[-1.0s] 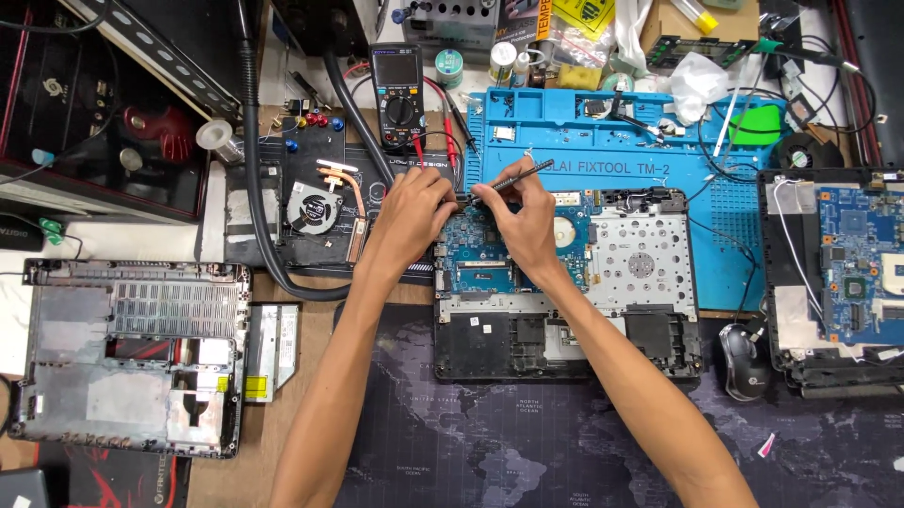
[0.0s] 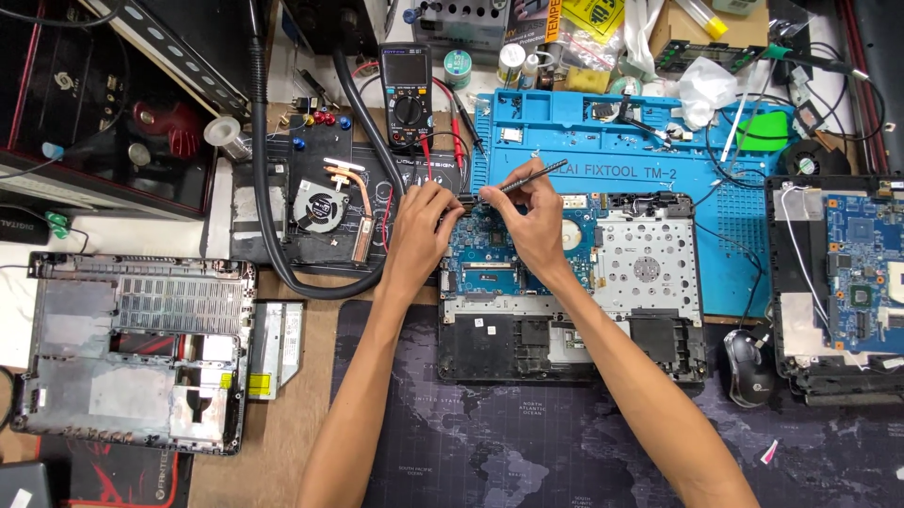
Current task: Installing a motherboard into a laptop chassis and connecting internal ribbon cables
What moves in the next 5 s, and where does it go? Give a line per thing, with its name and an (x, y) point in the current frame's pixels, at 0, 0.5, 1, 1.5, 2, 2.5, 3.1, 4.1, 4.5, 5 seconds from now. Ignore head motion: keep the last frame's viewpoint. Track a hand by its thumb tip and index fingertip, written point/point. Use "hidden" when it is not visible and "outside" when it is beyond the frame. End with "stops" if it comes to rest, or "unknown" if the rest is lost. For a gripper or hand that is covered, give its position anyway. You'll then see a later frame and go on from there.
left hand: (462, 211)/(460, 215) (453, 206)/(461, 213) (464, 209)/(457, 210) (464, 210)/(460, 212) (465, 208)/(464, 216) (463, 212)/(461, 213) (461, 212)/(464, 201) (457, 225)/(462, 217) (453, 224)/(460, 218) (450, 230)/(459, 210)

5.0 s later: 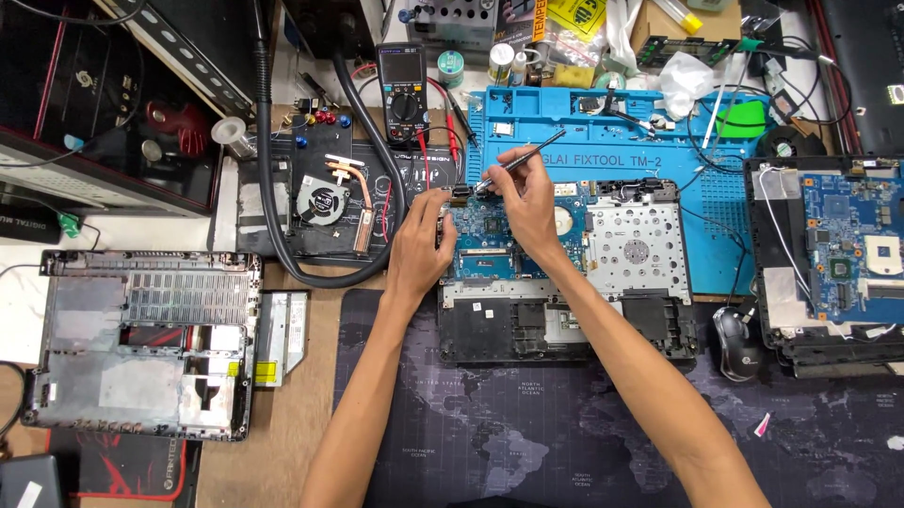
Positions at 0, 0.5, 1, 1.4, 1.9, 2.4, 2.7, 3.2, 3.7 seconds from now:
black tweezers: (523, 159) (527, 150) (519, 140) (512, 142) (602, 238) (655, 264) (659, 262) (660, 242) (645, 249)
open laptop chassis with blue motherboard and perforated metal plate: (565, 272) (565, 272) (565, 272) (565, 272) (563, 270) (568, 272) (568, 272) (556, 247) (551, 246)
left hand: (447, 217)/(455, 198) (445, 221)/(457, 206) (448, 219)/(458, 204) (448, 219)/(457, 205) (452, 251)/(451, 222) (466, 280)/(460, 250) (463, 271)/(460, 242) (459, 226)/(457, 199) (469, 242)/(473, 216)
right hand: (491, 166)/(500, 159) (502, 162)/(507, 138) (509, 159)/(512, 130) (502, 161)/(500, 140) (606, 248)/(594, 264) (660, 279)/(650, 293) (663, 276)/(653, 291) (660, 253)/(646, 270) (645, 262)/(634, 273)

